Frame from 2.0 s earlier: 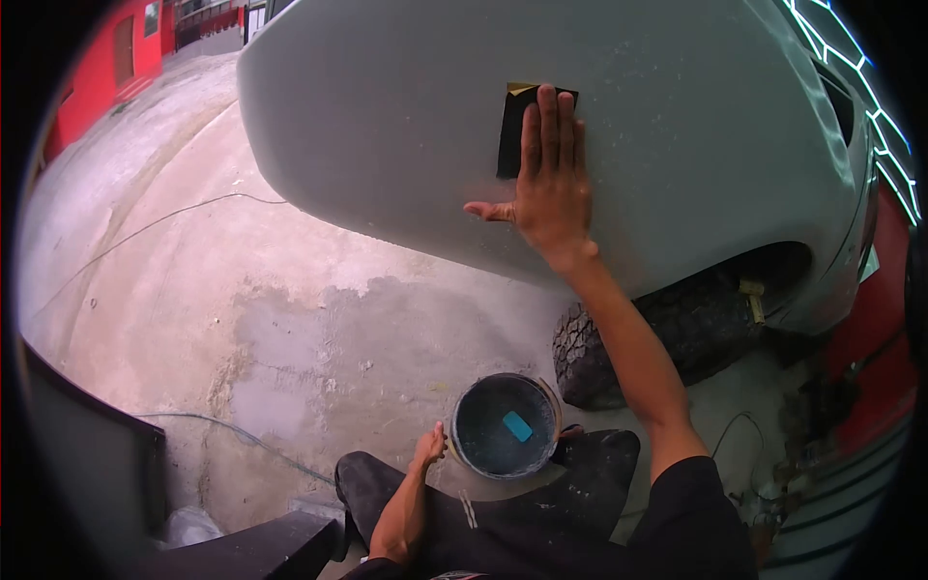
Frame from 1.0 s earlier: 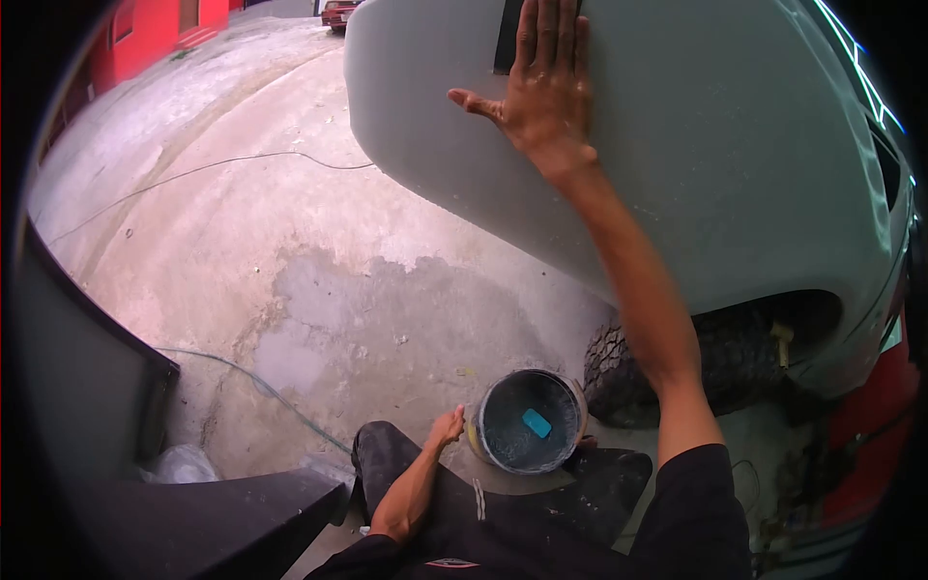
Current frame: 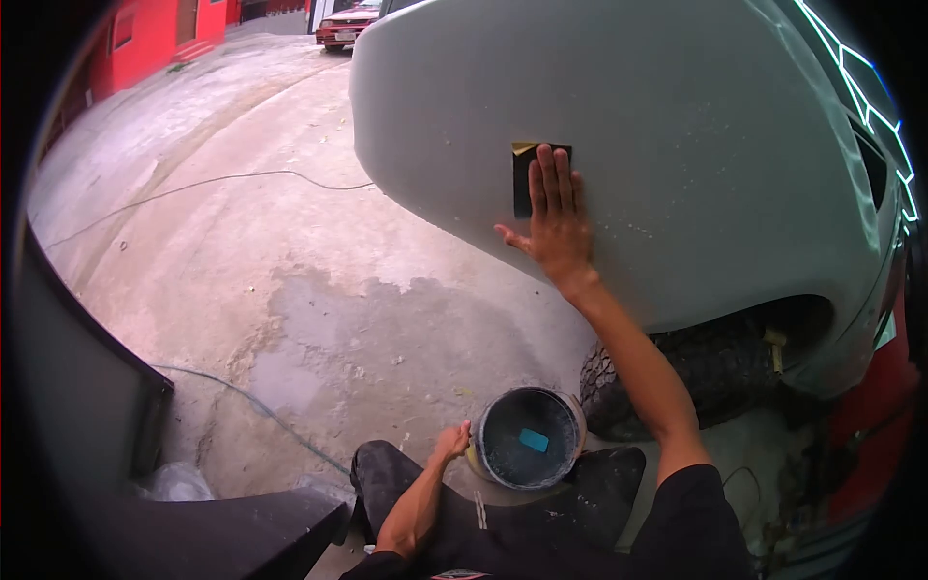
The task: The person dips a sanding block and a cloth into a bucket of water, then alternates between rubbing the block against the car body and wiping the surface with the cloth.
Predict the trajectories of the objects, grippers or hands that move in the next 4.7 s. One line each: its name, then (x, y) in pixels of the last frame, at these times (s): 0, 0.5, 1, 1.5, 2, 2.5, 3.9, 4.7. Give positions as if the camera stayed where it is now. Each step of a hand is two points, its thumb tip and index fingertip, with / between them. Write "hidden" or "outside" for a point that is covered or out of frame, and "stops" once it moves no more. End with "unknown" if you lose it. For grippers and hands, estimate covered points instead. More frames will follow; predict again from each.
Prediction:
black sandpaper sanding block with yellow backing: (541, 180) (505, 182) (465, 193) (464, 226) (471, 227) (457, 223) (447, 162) (540, 219)
left hand: (466, 419)/(468, 440) (470, 415)/(469, 430) (458, 403)/(466, 420) (459, 409)/(463, 425) (460, 413)/(461, 430) (483, 442)/(469, 455) (472, 429)/(463, 445) (466, 427)/(459, 444)
right hand: (479, 217)/(517, 130) (477, 233)/(487, 153) (459, 239)/(448, 178) (477, 258)/(450, 219) (485, 257)/(457, 220) (476, 252)/(445, 219) (439, 221)/(441, 149) (501, 241)/(529, 193)

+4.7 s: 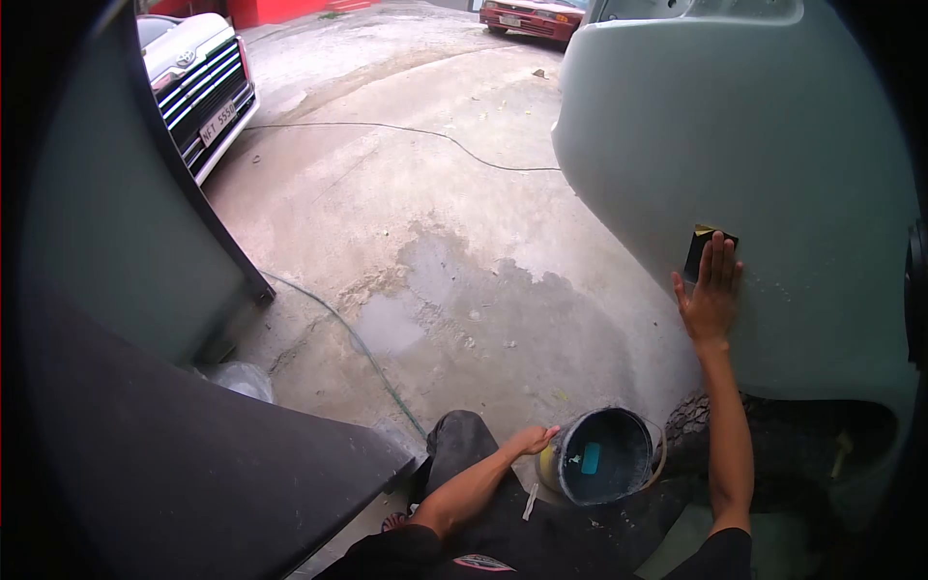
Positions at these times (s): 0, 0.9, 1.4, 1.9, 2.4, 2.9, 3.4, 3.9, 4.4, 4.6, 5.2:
black sandpaper sanding block with yellow backing: (709, 255) (598, 397) (617, 449) (609, 445) (603, 440) (726, 213) (633, 106) (676, 131) (748, 194) (688, 115) (691, 94)
left hand: (558, 427)/(542, 441) (583, 373)/(587, 369) (620, 441)/(622, 442) (585, 481)/(580, 473) (609, 437)/(598, 436) (728, 216)/(701, 163) (681, 143)/(636, 91) (693, 130)/(634, 84) (755, 207)/(725, 142) (715, 118)/(655, 75) (746, 139)/(699, 79)
right hand: (668, 264)/(708, 228) (612, 382)/(594, 385) (649, 428)/(647, 422) (644, 445)/(643, 436) (656, 432)/(652, 426) (688, 479)/(685, 476) (694, 489)/(691, 492) (688, 482)/(686, 493) stops

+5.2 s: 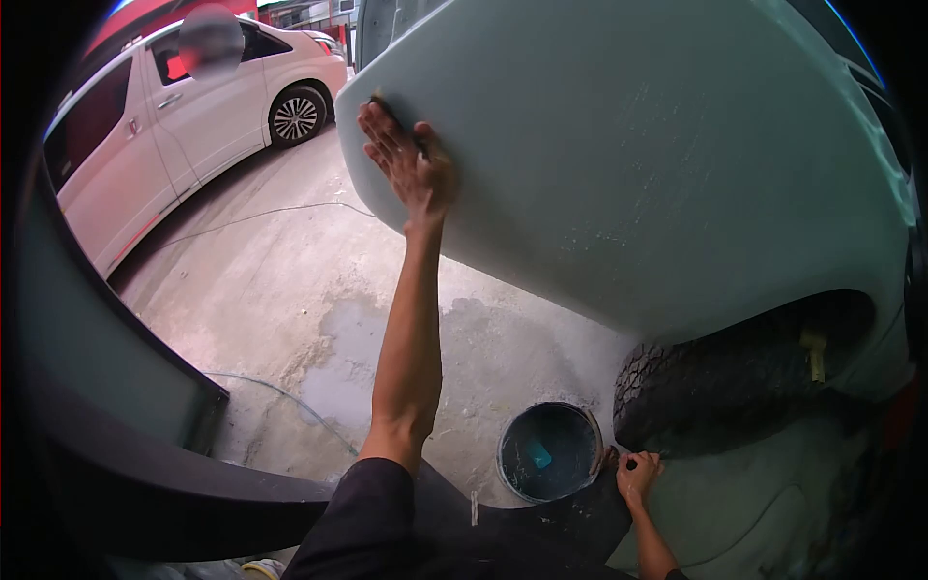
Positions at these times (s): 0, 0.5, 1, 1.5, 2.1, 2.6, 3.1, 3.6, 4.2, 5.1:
black sandpaper sanding block with yellow backing: (389, 126) (405, 132) (548, 146) (456, 97) (530, 133) (479, 153) (427, 172) (448, 207) (482, 220) (441, 193)
left hand: (460, 129)/(401, 104) (449, 123)/(393, 109) (545, 146)/(495, 100) (495, 102)/(442, 77) (533, 133)/(493, 109) (505, 162)/(472, 143) (454, 169)/(423, 166) (464, 204)/(446, 203) (509, 218)/(465, 220) (466, 191)/(432, 200)
right hand: (624, 453)/(627, 458) (622, 453)/(625, 459) (622, 444)/(625, 451) (625, 433)/(628, 440) (625, 424)/(629, 431) (626, 422)/(629, 428) (626, 419)/(630, 426) (630, 417)/(632, 425) (624, 415)/(626, 422) (640, 431)/(638, 436)

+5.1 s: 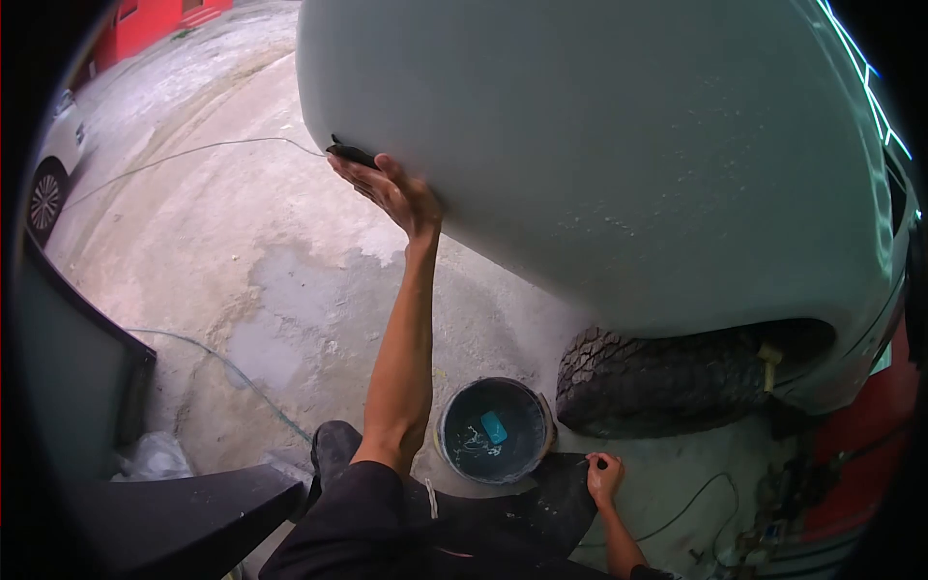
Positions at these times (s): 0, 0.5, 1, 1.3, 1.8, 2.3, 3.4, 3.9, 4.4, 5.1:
black sandpaper sanding block with yellow backing: (354, 158) (352, 177) (455, 230) (344, 168) (442, 221) (460, 250) (367, 207) (408, 220) (541, 275) (252, 120)
left hand: (395, 165)/(341, 162) (401, 190)/(347, 181) (478, 233)/(394, 211) (397, 181)/(332, 174) (468, 233)/(381, 203) (484, 258)/(398, 225) (376, 206)/(349, 181) (442, 229)/(379, 217) (547, 287)/(457, 233) (302, 117)/(254, 110)
right hand: (592, 455)/(588, 458) (592, 456)/(588, 459) (579, 447)/(579, 452) (586, 455)/(583, 459) (579, 450)/(579, 455) (573, 446)/(573, 450) (582, 453)/(583, 459) stops

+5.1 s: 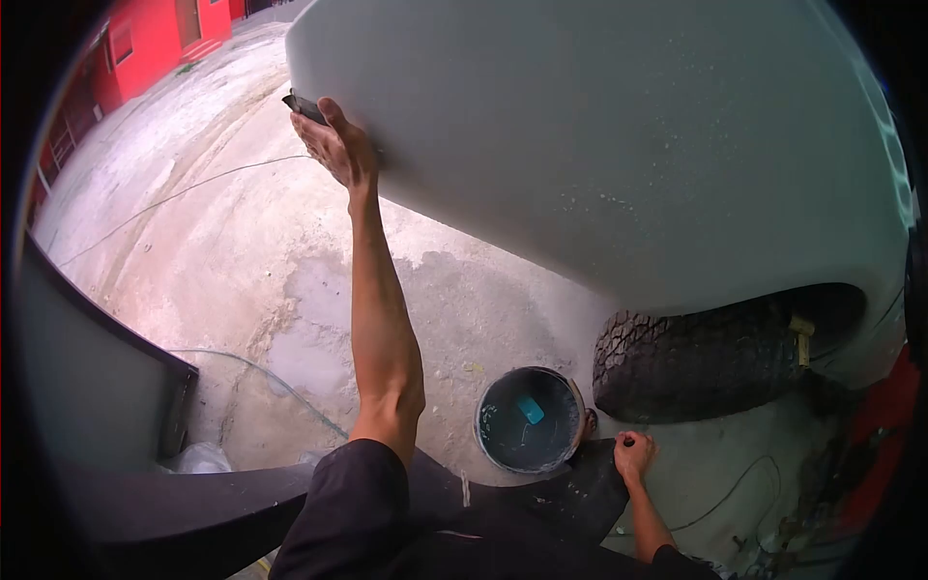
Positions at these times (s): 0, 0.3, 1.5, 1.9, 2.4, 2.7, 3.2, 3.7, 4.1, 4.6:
black sandpaper sanding block with yellow backing: (309, 113) (457, 125) (517, 37) (403, 29) (310, 88) (411, 166) (488, 249) (541, 402) (527, 403) (506, 418)
left hand: (353, 104)/(305, 111) (516, 158)/(417, 99) (584, 97)/outside (498, 55)/(377, 13) (334, 79)/(291, 89) (424, 180)/(384, 148) (484, 270)/(486, 243) (519, 394)/(529, 407) (513, 395)/(513, 403) (520, 403)/(516, 402)
right hand: (620, 434)/(621, 439) (617, 429)/(618, 432) (625, 445)/(627, 449) (626, 441)/(626, 448) (617, 434)/(618, 441) (583, 427)/(587, 432) (579, 433)/(591, 422) (561, 404)/(533, 414) (534, 401)/(520, 403) (512, 415)/(519, 417)

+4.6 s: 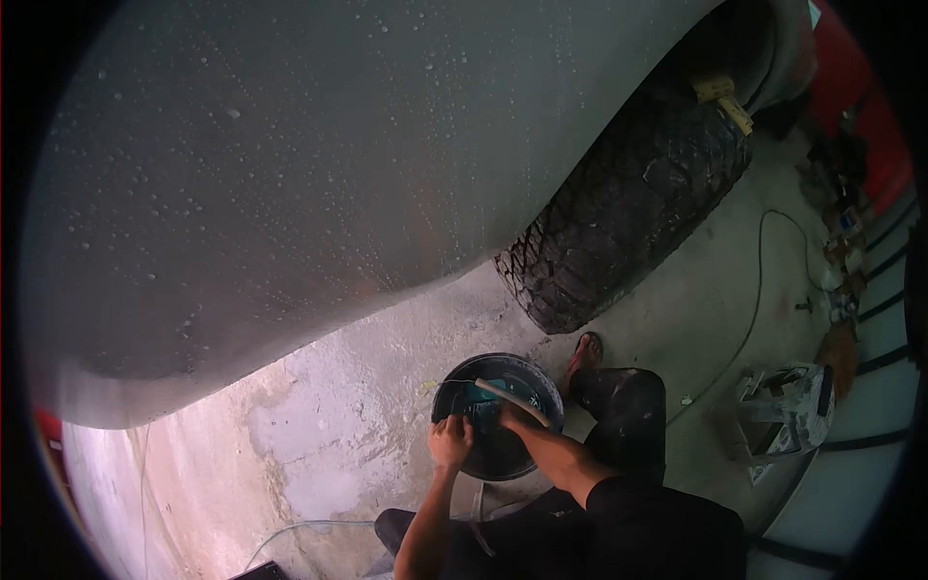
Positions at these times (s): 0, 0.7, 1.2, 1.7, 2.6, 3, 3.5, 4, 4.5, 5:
black sandpaper sanding block with yellow backing: (487, 416) (457, 411) (385, 395) hidden hidden hidden (153, 122) (55, 166) hidden hidden
left hand: (467, 420)/(462, 422) (468, 418)/(459, 424) (164, 443)/(177, 428) unknown
right hand: (489, 410)/(499, 403) (486, 426)/(497, 430) (393, 405)/(406, 404) unknown

